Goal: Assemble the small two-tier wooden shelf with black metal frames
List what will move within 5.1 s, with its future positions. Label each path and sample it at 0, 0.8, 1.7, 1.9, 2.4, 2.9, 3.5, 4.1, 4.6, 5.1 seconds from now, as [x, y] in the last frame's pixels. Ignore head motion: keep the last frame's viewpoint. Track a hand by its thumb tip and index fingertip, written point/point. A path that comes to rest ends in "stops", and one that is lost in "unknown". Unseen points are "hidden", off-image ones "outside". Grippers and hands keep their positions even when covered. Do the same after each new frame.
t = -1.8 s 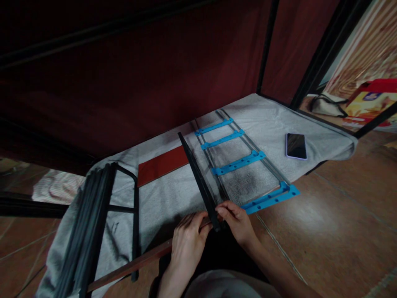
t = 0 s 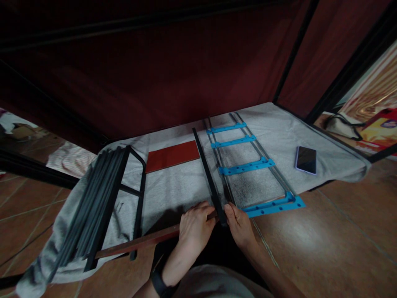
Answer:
right hand: [225, 206]/[224, 219] [224, 207]/[224, 216] [226, 210]/[223, 211] [226, 206]/[223, 213] [227, 210]/[223, 209] [226, 211]/[222, 215] [227, 209]/[223, 209] [226, 207]/[223, 212] [226, 210]/[223, 214] [223, 209]/[225, 221]

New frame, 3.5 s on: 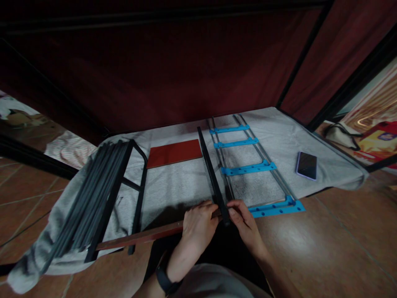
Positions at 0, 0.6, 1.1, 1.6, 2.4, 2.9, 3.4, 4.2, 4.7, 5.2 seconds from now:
right hand: [230, 208]/[226, 208] [230, 206]/[225, 211] [229, 209]/[225, 213] [227, 207]/[227, 219] [231, 211]/[225, 214] [231, 220]/[227, 217] unknown

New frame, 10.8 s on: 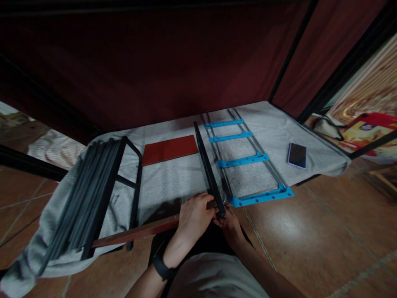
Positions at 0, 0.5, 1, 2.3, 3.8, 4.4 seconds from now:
large wooden shelf board: [154, 227] [154, 227] [154, 227] [155, 228] [164, 226] [173, 227]
left hand: [213, 207]/[216, 205] [214, 206]/[216, 205] [213, 207]/[216, 204] [212, 208]/[215, 211] [213, 213]/[216, 215] [80, 234]/[86, 234]

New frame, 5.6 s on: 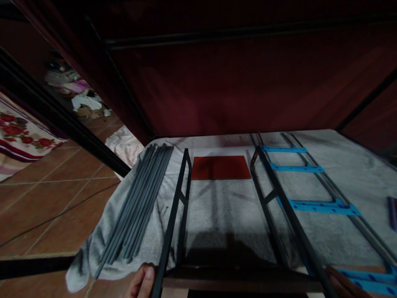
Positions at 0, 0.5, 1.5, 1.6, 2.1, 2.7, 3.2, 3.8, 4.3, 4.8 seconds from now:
black metal side frame: hidden [181, 197] [180, 197] [179, 197] [178, 198] [173, 200] stops
small metal screw: [160, 208] [160, 208] [160, 208] [160, 208] [160, 208] [160, 208] [160, 210] [183, 165] stops

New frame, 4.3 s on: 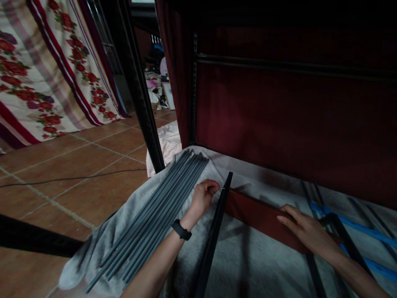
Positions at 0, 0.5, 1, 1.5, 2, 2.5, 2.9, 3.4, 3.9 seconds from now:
left hand: [217, 189]/[221, 190] [222, 188]/[223, 188] [223, 188]/[224, 189] [223, 189]/[225, 183] [226, 193]/[226, 185] [228, 190]/[228, 190] [229, 188]/[227, 193] [230, 189]/[227, 188] [230, 187]/[225, 189]
right hand: [279, 217]/[278, 216] [279, 217]/[273, 214] [279, 216]/[272, 212] [279, 215]/[271, 211] stops

